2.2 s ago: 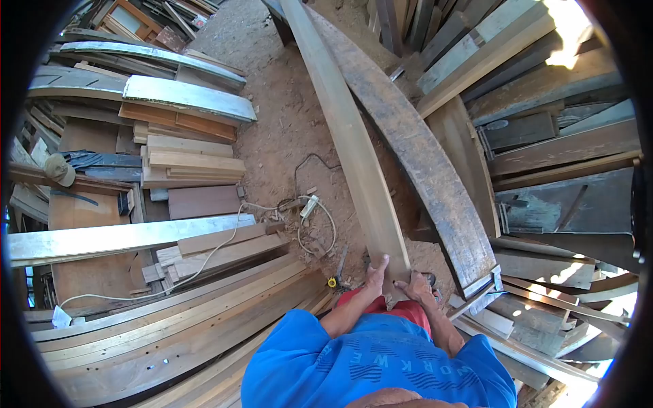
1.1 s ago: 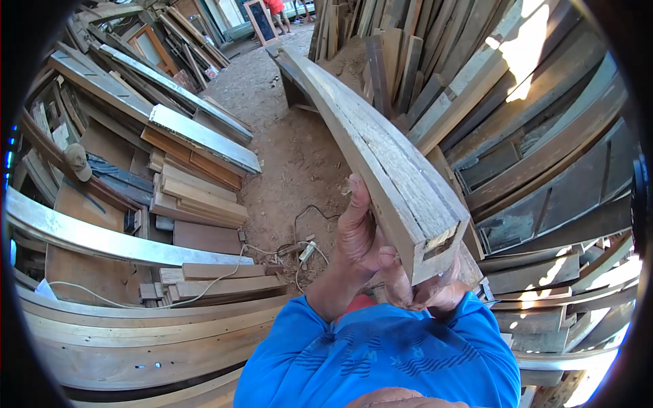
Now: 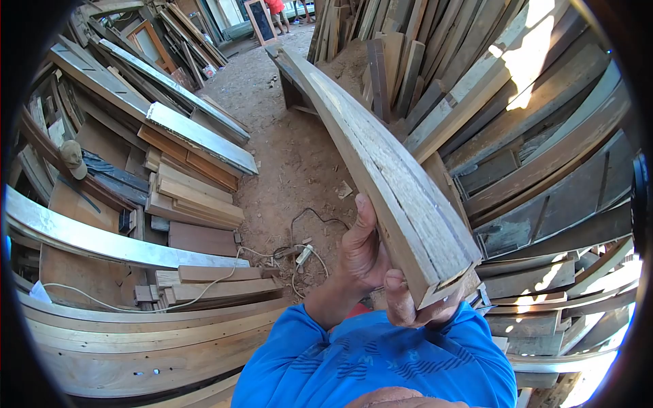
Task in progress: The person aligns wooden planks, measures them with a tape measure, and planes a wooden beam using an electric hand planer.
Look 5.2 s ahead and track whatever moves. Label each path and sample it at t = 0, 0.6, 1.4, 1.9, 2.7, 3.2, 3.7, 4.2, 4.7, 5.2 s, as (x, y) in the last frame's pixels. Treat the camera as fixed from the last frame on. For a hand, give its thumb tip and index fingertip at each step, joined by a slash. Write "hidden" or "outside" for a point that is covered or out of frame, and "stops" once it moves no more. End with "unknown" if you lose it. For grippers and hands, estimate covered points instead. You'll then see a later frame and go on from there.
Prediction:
long light wooden plank: (349, 133) (365, 186) (362, 187) (379, 195) (394, 209) (390, 207) (391, 205) (412, 214) (428, 224) (443, 247)
left hand: (360, 202)/(398, 184) (379, 253)/(415, 253) (407, 285)/(393, 287) (431, 274)/(415, 272) (347, 342)/(339, 344) (360, 342)/(357, 342) (359, 335)/(357, 336) (345, 331)/(342, 333) (329, 326)/(322, 327) (333, 321)/(322, 320)
right hand: (403, 276)/(418, 219) (437, 298)/(433, 264) (415, 277)/(410, 291) (425, 279)/(417, 288) (411, 270)/(424, 263) (411, 270)/(423, 263) (411, 271)/(421, 264) (434, 237)/(442, 233) (364, 294)/(371, 289) (363, 304)/(369, 302)

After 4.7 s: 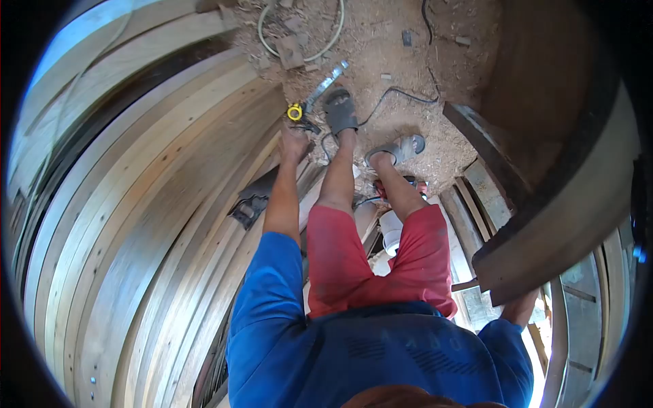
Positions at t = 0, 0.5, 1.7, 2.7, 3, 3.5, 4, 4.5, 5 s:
long light wooden plank: (587, 194) (565, 264) (611, 228) hidden hidden (613, 168) (622, 204) (619, 201) (627, 186)
yellow tape measure: (295, 112) (304, 109) (511, 351) (524, 329) (531, 323) (571, 300) (577, 279) (576, 275) (562, 260)
left hand: (306, 133)/(292, 126) (313, 112)/(295, 103) (515, 362)/(522, 332) (522, 311)/(522, 295) (516, 276)/(522, 246) (509, 277)/(512, 241) (532, 299)/(564, 284) (532, 294)/(565, 281) (512, 291)/(524, 260)
right hand: (409, 142)/(425, 133) (383, 124)/(393, 122) (530, 372)/(527, 343) (522, 341)/(529, 328) (529, 334)/(537, 322) (562, 315)/(574, 302) (568, 294)/(580, 279) (566, 288)/(581, 276) (559, 265)/(576, 257)

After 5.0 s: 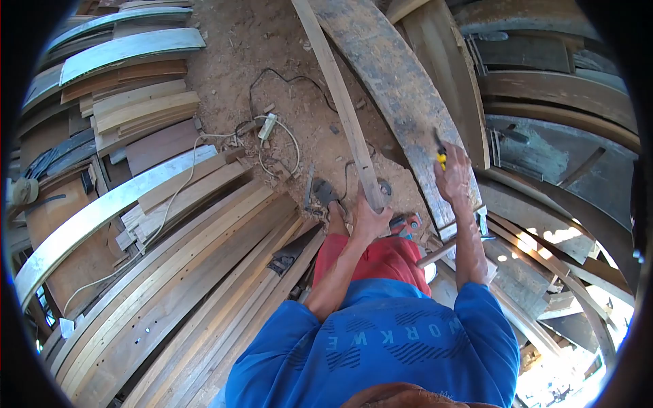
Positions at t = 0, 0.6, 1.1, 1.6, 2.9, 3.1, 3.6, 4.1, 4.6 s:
long light wooden plank: (337, 87) (319, 77) (316, 72) (313, 67) (219, 21) (216, 37) outside outside outside
yellow tape measure: (442, 158) (457, 179) stops
left hand: (386, 208)/(360, 181) (366, 200)/(353, 191) (365, 199)/(352, 196) (367, 202)/(350, 193) (225, 201)/(214, 197) (212, 175)/(202, 172) (200, 127)/(189, 121) (221, 9)/(207, 9) (225, 20)/(217, 22)
right hand: (436, 163)/(445, 143) (372, 203)/(392, 184) (377, 198)/(381, 193) (376, 207)/(384, 205) (385, 132)/(414, 123) (382, 135)/(411, 131) (387, 126)/(404, 133) (377, 70)/(382, 77) outside/(354, 0)

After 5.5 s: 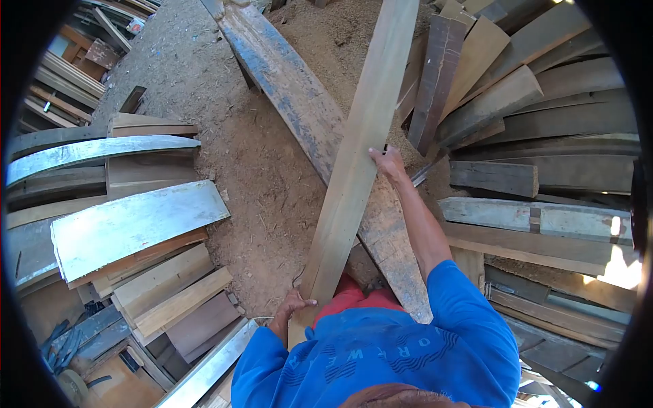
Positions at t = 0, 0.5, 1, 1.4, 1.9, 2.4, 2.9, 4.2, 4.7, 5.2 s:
long light wooden plank: (355, 168) (372, 158) (450, 157) (519, 253) (509, 335) (454, 340) (426, 311) (422, 262) (417, 249) (411, 253)
left hand: (317, 302)/(312, 288) (313, 264)/(306, 263) (316, 279)/(308, 269) (350, 306)/(344, 287) (373, 323)/(362, 303) (361, 285)/(353, 256) (359, 228)/(357, 198) (379, 181)/(382, 147) (376, 171)/(381, 136) (370, 178)/(375, 148)
right hand: (369, 149)/(375, 149) (379, 153)/(380, 154) (476, 211)/(467, 192) (518, 335)/(515, 311) (503, 373)/(507, 358) (470, 366)/(472, 350) (439, 338)/(439, 321) (430, 306)/(431, 283) (429, 296)/(425, 271) (425, 299)/(419, 275)

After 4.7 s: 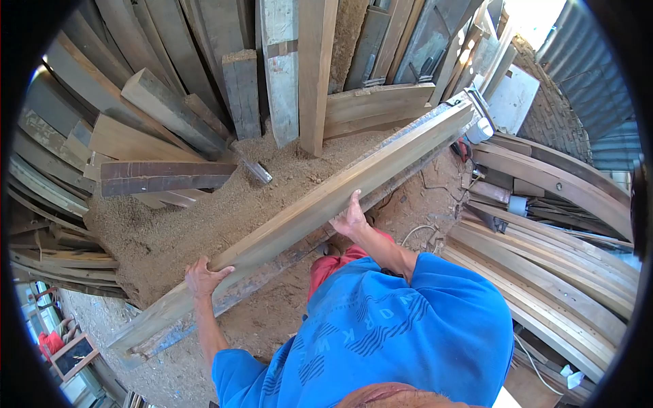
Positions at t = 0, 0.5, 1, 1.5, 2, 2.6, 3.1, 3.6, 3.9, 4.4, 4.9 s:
long light wooden plank: (304, 217) (310, 219) (292, 220) (309, 223) (312, 221) (378, 170) (384, 157) (417, 144) (420, 145) (420, 146) (439, 147)
yellow tape measure: (460, 106) (460, 106) (460, 106) (460, 106) (460, 106) (460, 106) (460, 106) (460, 106) (460, 106) (460, 107) (465, 89)
left hand: (234, 271)/(207, 268) (243, 270)/(219, 265) (243, 266)/(219, 262) (250, 271)/(226, 267) (250, 280)/(234, 273) (384, 183)/(374, 166) (399, 170)/(389, 159) (450, 131)/(445, 121) (452, 131)/(445, 120) (463, 112)/(460, 113) (476, 118)/(468, 112)
right hand: (358, 189)/(333, 191) (362, 191)/(339, 194) (362, 184)/(337, 187) (362, 193)/(342, 203) (343, 205)/(337, 217) (411, 201)/(408, 205) (484, 186)/(481, 190) (492, 129)/(490, 131) (482, 114)/(481, 111) (464, 112)/(453, 103) (465, 88)/(459, 91)

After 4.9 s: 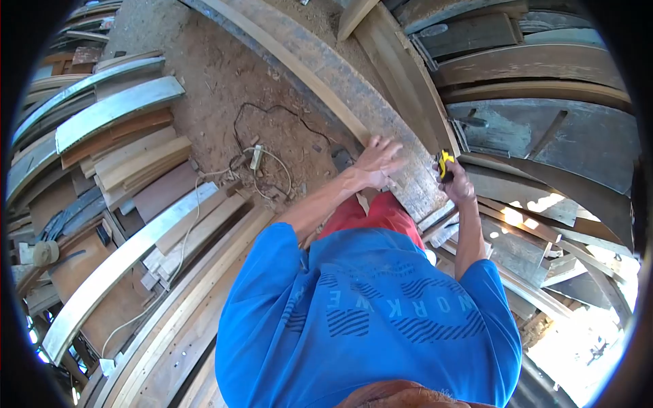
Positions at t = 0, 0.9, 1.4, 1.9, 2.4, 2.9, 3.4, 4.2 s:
long light wooden plank: (298, 69) (306, 76) (306, 76) (306, 76) (289, 60) (276, 59) (249, 83) (243, 63)
yellow tape measure: (446, 165) (396, 113) (396, 112) (395, 118) (423, 180) stops
left hand: (393, 177)/(400, 160) (359, 137)/(356, 139) (357, 139)/(354, 140) (356, 137)/(350, 133) (393, 179)/(381, 160) (369, 189)/(361, 177) (330, 188)/(329, 181) (341, 172)/(347, 164)
right hand: (445, 161)/(440, 158) (396, 130)/(392, 103) (397, 128)/(392, 102) (395, 131)/(392, 106) (420, 185)/(426, 161) (377, 169)/(387, 156) (335, 181)/(339, 183) (366, 186)/(372, 177)

